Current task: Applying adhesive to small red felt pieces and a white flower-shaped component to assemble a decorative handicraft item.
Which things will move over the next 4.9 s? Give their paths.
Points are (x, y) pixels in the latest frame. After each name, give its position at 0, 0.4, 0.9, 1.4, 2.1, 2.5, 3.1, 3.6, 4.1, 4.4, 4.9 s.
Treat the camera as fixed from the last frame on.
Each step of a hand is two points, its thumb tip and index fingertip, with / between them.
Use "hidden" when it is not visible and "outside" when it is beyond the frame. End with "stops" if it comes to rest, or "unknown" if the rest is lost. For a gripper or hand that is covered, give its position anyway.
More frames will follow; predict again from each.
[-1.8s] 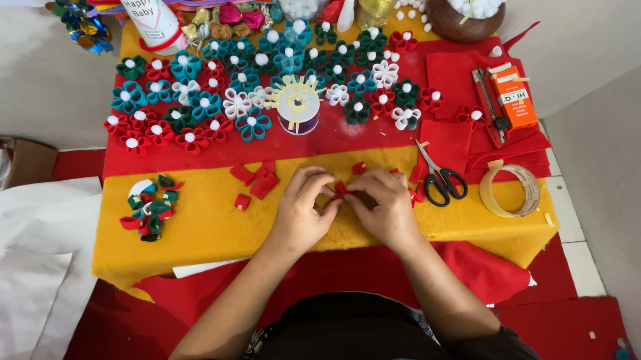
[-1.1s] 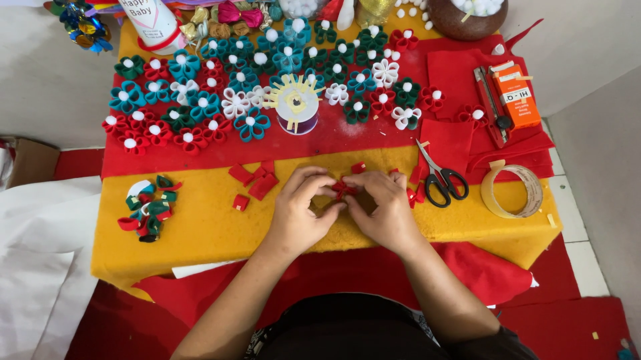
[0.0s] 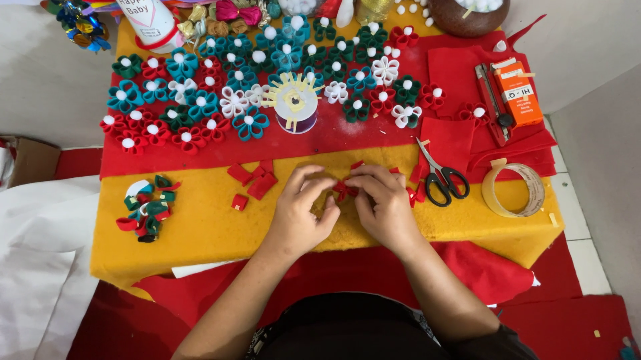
left hand: (328, 197)/(334, 185) (326, 198)/(330, 194) (329, 194)/(332, 192) (337, 196)/(339, 190) (332, 204)/(333, 172) stops
right hand: (364, 189)/(346, 186) (364, 191)/(346, 189) (364, 192)/(347, 190) (363, 194)/(348, 191) (348, 211)/(348, 177) (341, 206)/(344, 172) stops

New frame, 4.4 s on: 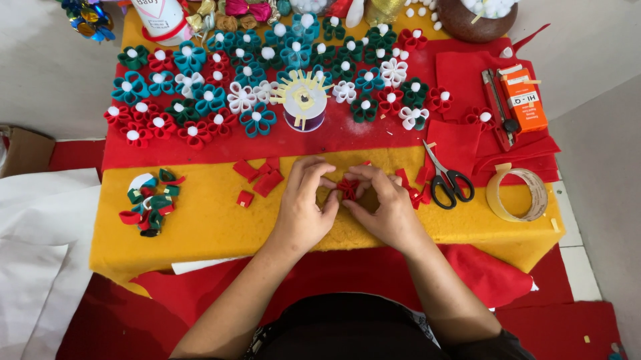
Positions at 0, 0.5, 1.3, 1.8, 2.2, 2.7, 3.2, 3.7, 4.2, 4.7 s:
left hand: (331, 191)/(334, 168) (333, 193)/(337, 170) (327, 196)/(343, 167) (326, 197)/(346, 165) (325, 196)/(346, 164) (337, 203)/(342, 162) stops
right hand: (347, 203)/(351, 171) (347, 204)/(350, 171) (351, 207)/(357, 167) (352, 199)/(356, 167) (353, 197)/(357, 167) (350, 206)/(362, 164) (355, 205)/(361, 168) (366, 207)/(366, 171) (359, 203)/(364, 167) (360, 202)/(364, 166)

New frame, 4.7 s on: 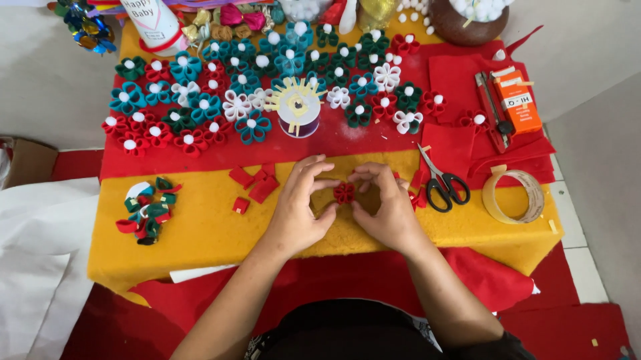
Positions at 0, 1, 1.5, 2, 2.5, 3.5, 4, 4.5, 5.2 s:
left hand: (333, 205)/(333, 164) (335, 207)/(331, 165) (331, 202)/(327, 164) (329, 199)/(326, 164) (325, 201)/(325, 165) (340, 209)/(334, 166) (342, 209)/(334, 165) (330, 203)/(335, 166) (317, 181)/(317, 177)
right hand: (356, 208)/(359, 172) (350, 215)/(351, 173) (346, 209)/(349, 175) (344, 209)/(349, 175) (344, 216)/(350, 173) (357, 211)/(354, 174) (355, 212)/(351, 177) (357, 212)/(352, 177) (437, 184)/(442, 186)

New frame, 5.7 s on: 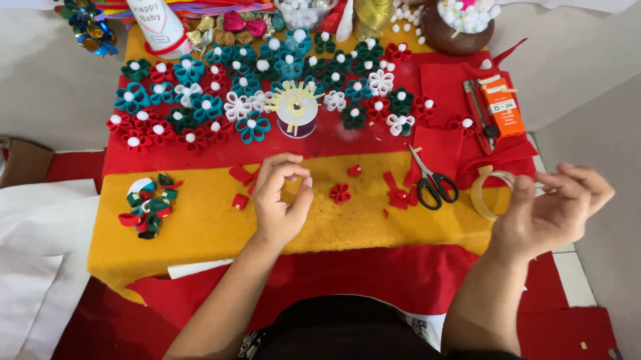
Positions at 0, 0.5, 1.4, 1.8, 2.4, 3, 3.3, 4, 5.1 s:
left hand: (307, 177)/(307, 175) (308, 180)/(311, 189) (194, 159)/(113, 139) (142, 171)/(25, 169) (176, 169)/(63, 160) (212, 167)/(121, 147) (208, 169)/(119, 150) (323, 200)/(332, 184) (333, 207)/(336, 191)
right hand: (525, 174)/(539, 176) (475, 168)/(488, 170) (498, 161)/(485, 175) (480, 96)/(499, 81) (479, 19)/outside (387, 69)/(386, 63) (394, 63)/(391, 58) (358, 199)/(352, 192) (363, 199)/(360, 192)

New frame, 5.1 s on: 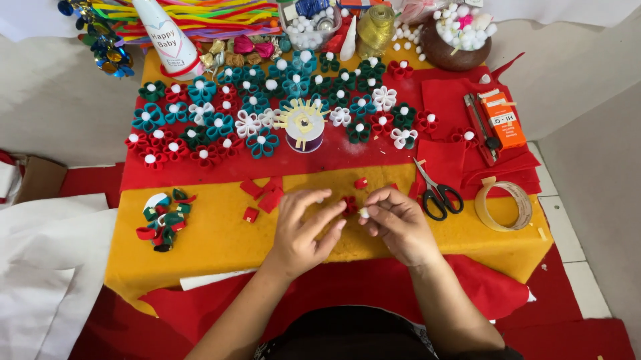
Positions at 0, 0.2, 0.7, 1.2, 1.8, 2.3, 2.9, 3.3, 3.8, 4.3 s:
white pom-pom: (365, 213) (350, 219) (344, 220) (339, 223) (314, 204) (313, 196) stops
left hand: (342, 219)/(345, 203) (346, 223)/(347, 212) (345, 225)/(343, 213) (342, 225)/(340, 219) (316, 208)/(319, 198) (318, 205)/(315, 188) (315, 205)/(313, 192) stops
right hand: (370, 211)/(367, 204) (355, 218)/(353, 212) (351, 221)/(349, 215) (344, 225)/(345, 222) (428, 202)/(428, 204) (520, 200)/(508, 197) (543, 215)/(557, 217) (512, 182)/(515, 182) (425, 165)/(425, 160) (438, 162)/(438, 161)

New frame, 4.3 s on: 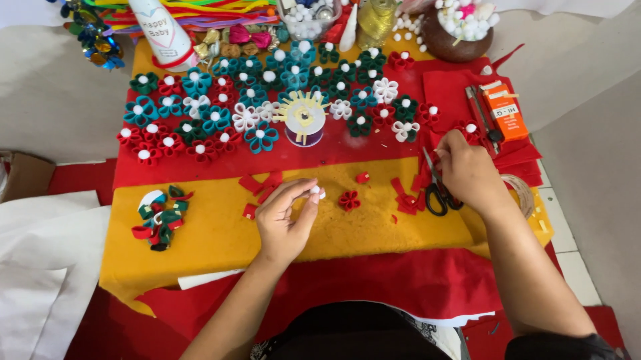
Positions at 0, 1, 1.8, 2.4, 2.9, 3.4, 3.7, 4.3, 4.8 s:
white pom-pom: (314, 189) (313, 189) (311, 190) (332, 215) (332, 215) (332, 215) (332, 215) (330, 208) (326, 205)
small piece of tape: (437, 153) (548, 193) hidden hidden hidden hidden hidden hidden hidden
left hand: (314, 195)/(315, 183) (315, 196)/(313, 184) (313, 197)/(311, 183) (341, 217)/(339, 208) (340, 217)/(338, 209) (340, 217)/(338, 209) (340, 217)/(339, 208) (337, 211)/(333, 204) (331, 206)/(327, 198)
right hand: (440, 153)/(440, 153) (557, 192)/(557, 193) (567, 159)/(564, 158) (377, 127)/(383, 132) (376, 129)/(381, 133) (386, 146)/(393, 144) (387, 146)/(393, 148) (528, 188)/(526, 181) (545, 216)/(551, 220)

